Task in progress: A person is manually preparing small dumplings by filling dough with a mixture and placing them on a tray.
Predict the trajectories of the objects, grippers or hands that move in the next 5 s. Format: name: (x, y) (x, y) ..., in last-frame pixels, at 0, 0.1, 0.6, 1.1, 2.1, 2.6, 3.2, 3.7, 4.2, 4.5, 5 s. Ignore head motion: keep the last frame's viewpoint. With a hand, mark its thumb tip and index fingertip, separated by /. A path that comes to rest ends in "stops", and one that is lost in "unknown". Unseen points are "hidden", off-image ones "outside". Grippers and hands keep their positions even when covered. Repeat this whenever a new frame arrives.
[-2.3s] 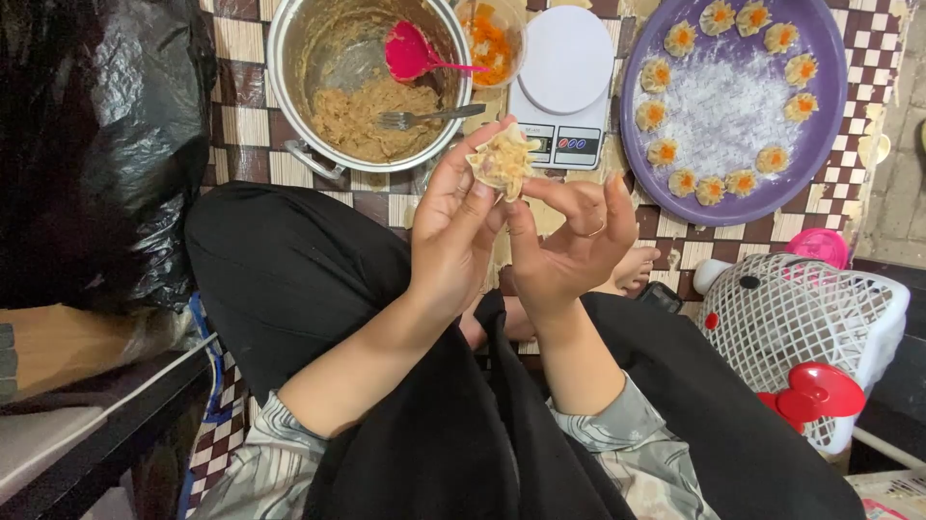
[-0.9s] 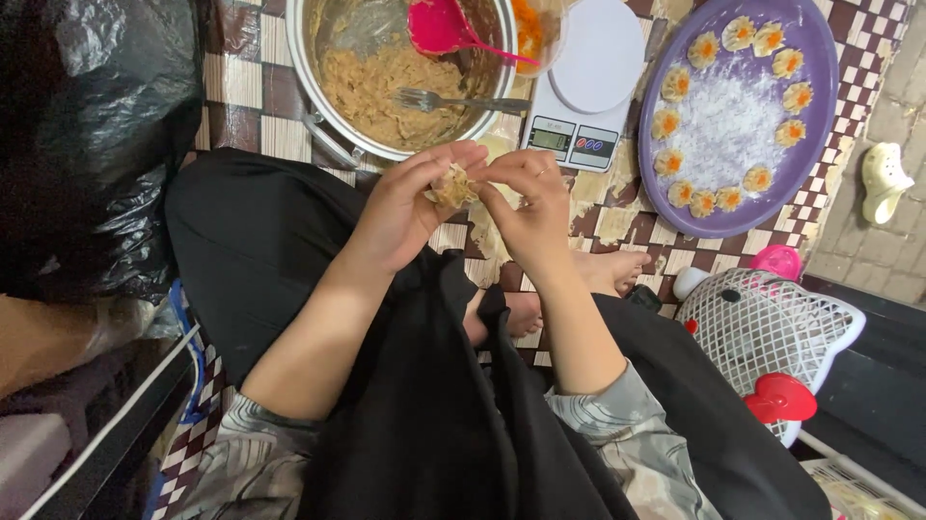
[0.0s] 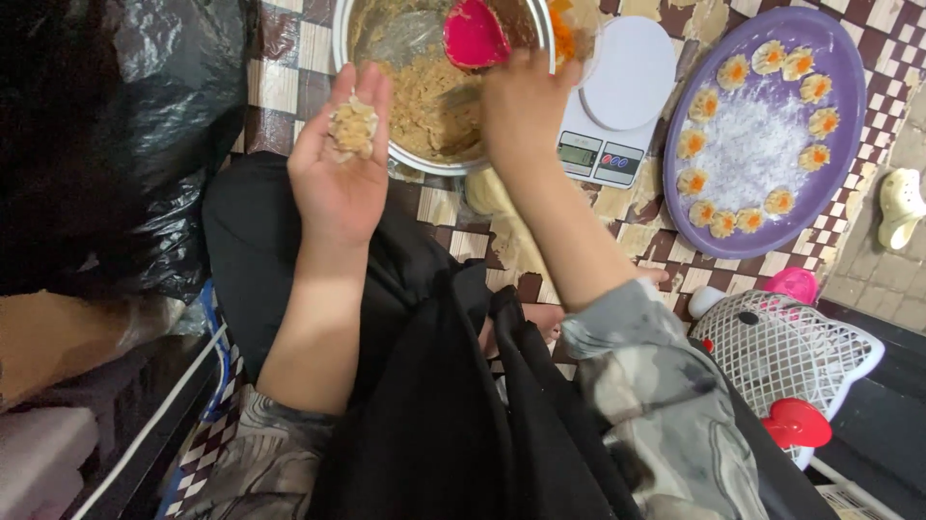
small open dumpling: (352, 127) (353, 126) (391, 128) (395, 138) (405, 152) (405, 156) (401, 129) (407, 127) (404, 155) (421, 173) (435, 193)
metal fork: (466, 95) (485, 77) (464, 158) (458, 154) (459, 169) (452, 179) (516, 112) (460, 143) stops
left hand: (326, 109)/(347, 73) (330, 109)/(357, 73) (366, 118)/(390, 83) (374, 118)/(395, 98) (389, 118)/(391, 100) (397, 123)/(396, 98) (363, 117)/(396, 84) (367, 121)/(395, 76) (351, 132)/(406, 93) (385, 124)/(456, 120) (425, 139)/(476, 131)
right hand: (506, 105)/(504, 93) (537, 108)/(533, 98) (503, 168)/(523, 180) (487, 159)/(516, 174) (506, 173)/(530, 185) (502, 184)/(524, 187) (582, 147)/(575, 126) (451, 156)/(458, 147) (417, 204)/(411, 196) (481, 176)/(481, 167) (452, 190)/(453, 187)

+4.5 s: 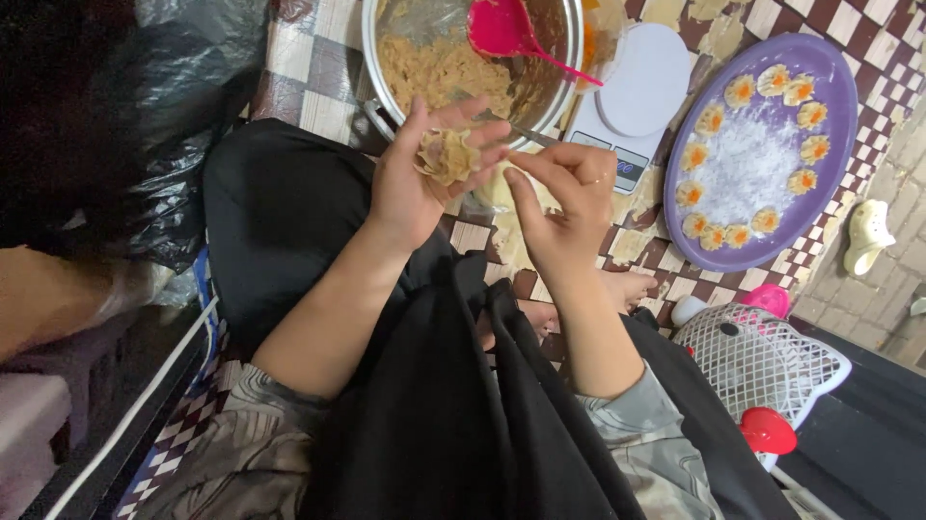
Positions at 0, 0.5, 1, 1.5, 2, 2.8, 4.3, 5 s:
small open dumpling: (447, 156) (460, 178) (463, 183) (456, 172) (451, 160) (446, 138) (430, 133) (428, 144)
metal fork: (530, 134) (530, 134) (530, 134) (530, 134) (530, 134) (530, 134) (486, 152) (493, 145)
left hand: (418, 102)/(487, 105) (457, 122)/(505, 119) (475, 139)/(504, 120) (461, 128)/(495, 111) (435, 115)/(477, 108) (405, 115)/(455, 93) (402, 94)/(430, 56) (411, 98)/(430, 72)
right hand: (513, 165)/(515, 156) (478, 177)/(482, 174) (485, 172)/(492, 164) (470, 187)/(477, 183) (475, 192)/(488, 189) (511, 179)/(521, 190) (529, 163)/(549, 187) (548, 154)/(569, 180)

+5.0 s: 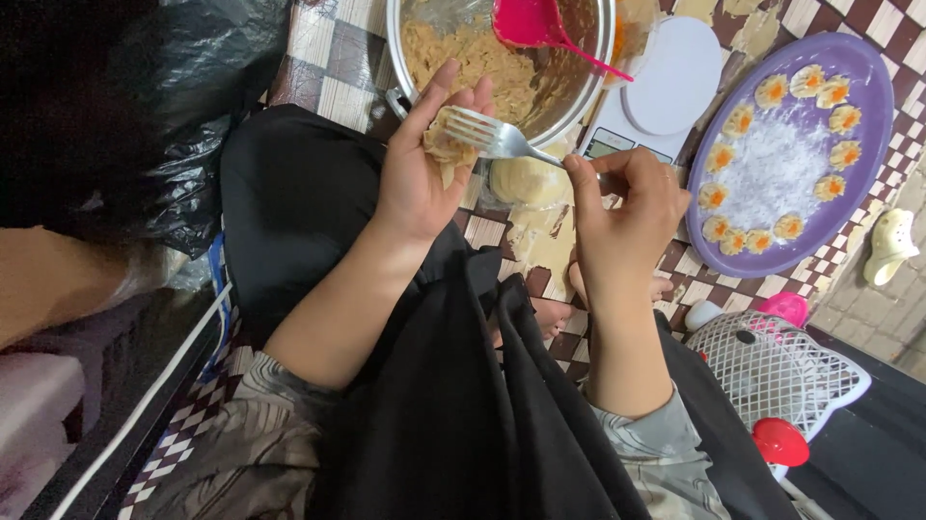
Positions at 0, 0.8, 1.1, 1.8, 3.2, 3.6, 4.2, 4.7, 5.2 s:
small open dumpling: (450, 140) (447, 122) (443, 122) (440, 141) (473, 174) (484, 188) (488, 170) (482, 136) (491, 148)
metal fork: (521, 146) (511, 136) (514, 131) (518, 133) (556, 116) stops
left hand: (435, 92)/(456, 65) (429, 93)/(459, 58) (423, 89)/(450, 54) (441, 103)/(434, 53) (503, 133)/(526, 94) (513, 138)/(542, 122) (486, 123)/(534, 102) (457, 105)/(498, 72) (458, 108)/(513, 77)
right hand: (574, 156)/(595, 184) (567, 154)/(583, 182) (566, 148)/(586, 177) (581, 153)/(602, 182) (541, 161)/(537, 146) (513, 179)/(509, 184) (519, 174)/(520, 174) (496, 187)/(499, 181) (510, 173)/(520, 166)

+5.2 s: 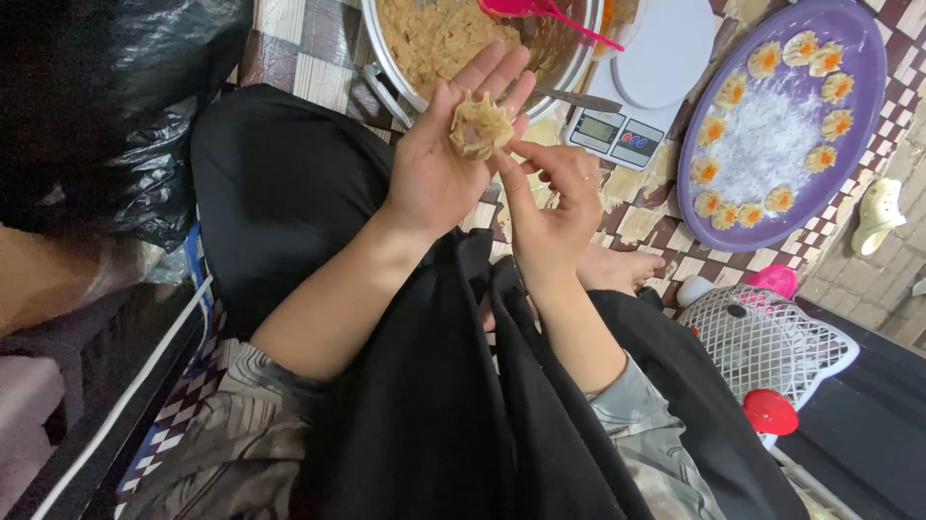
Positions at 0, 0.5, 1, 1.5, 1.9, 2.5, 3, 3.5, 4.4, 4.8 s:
small open dumpling: (480, 127) (464, 139) (465, 142) (459, 124) (451, 116) (480, 93) (475, 112) (470, 114) (464, 130) (467, 117)
left hand: (443, 84)/(502, 48) (441, 81)/(476, 113) (449, 87)/(488, 82) (437, 69)/(481, 53) (421, 63)/(465, 44) (446, 51)/(492, 27) (439, 69)/(493, 45) (431, 68)/(486, 43) (466, 81)/(481, 61) (445, 68)/(483, 54)
right hand: (501, 153)/(511, 145) (484, 160)/(493, 150) (521, 156)/(520, 154) (643, 57)/(641, 46) (611, 43)/(592, 43) outside/(633, 7) (525, 121)/(530, 119) (509, 107)/(499, 102) (710, 44)/(705, 4) (620, 28)/(613, 25)

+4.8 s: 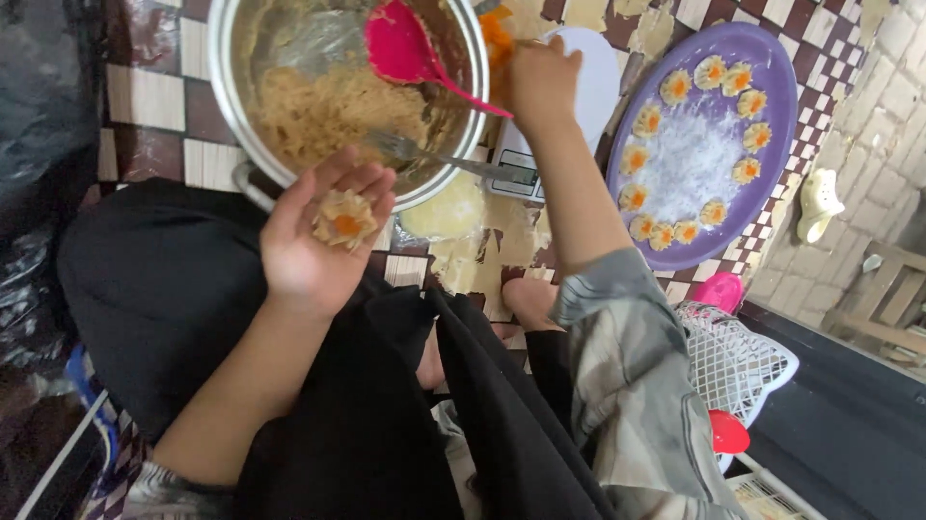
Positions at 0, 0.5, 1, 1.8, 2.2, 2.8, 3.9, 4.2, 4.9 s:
small open dumpling: (344, 220) (341, 213) (347, 215) (361, 217) (363, 215) (369, 223) (364, 223) (362, 228) (356, 234)
left hand: (310, 177)/(354, 154) (303, 173)/(349, 149) (316, 178)/(360, 153) (326, 175)/(378, 148) (328, 175)/(382, 150) (336, 179)/(388, 156) (343, 183)/(381, 157) stops
right hand: (523, 80)/(517, 76) (508, 72)/(501, 74) (501, 104)/(502, 113) (365, 230)/(346, 221) (376, 242)/(367, 239) (388, 254)/(370, 232) (396, 265)/(365, 238) (406, 247)/(382, 226) (362, 255)/(371, 231)

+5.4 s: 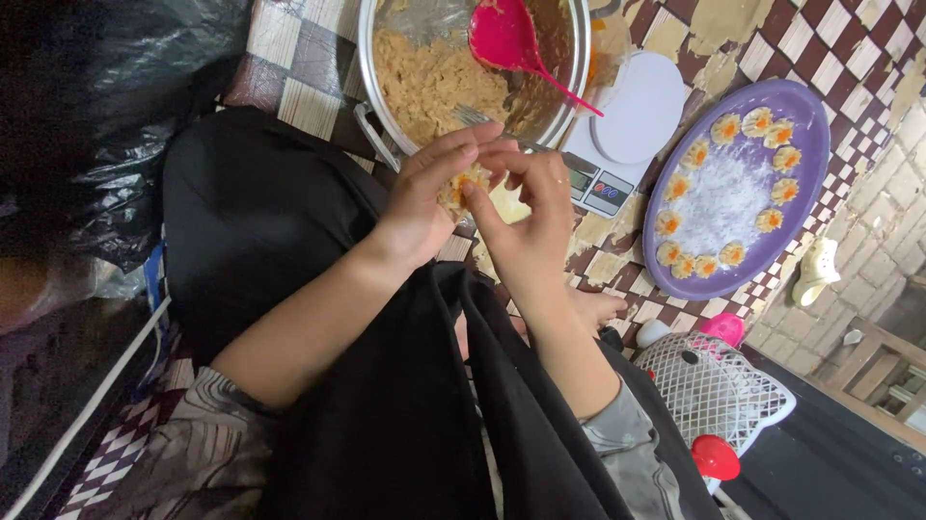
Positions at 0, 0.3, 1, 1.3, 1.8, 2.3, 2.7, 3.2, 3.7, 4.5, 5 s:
small open dumpling: (462, 191) (462, 192) (458, 188) (460, 182) (453, 184) (459, 186) (466, 185) (508, 197) (754, 191) (702, 198) (702, 198)
left hand: (470, 150)/(492, 124) (464, 150)/(489, 128) (463, 142)/(491, 117) (458, 140)/(488, 115) (453, 132)/(485, 113) (458, 137)/(494, 115) (445, 122)/(499, 114) (439, 146)/(497, 119) (399, 124)/(503, 100) (395, 114)/(473, 82) (411, 97)/(481, 74)
right hand: (462, 182)/(485, 163) (461, 178)/(497, 145) (501, 203)/(466, 177) (509, 211)/(468, 189) (489, 202)/(487, 181) (487, 191)/(492, 173) (469, 213)/(513, 155) (474, 208)/(501, 161) (752, 181)/(760, 174) (738, 225)/(757, 190) (572, 208)/(558, 202)

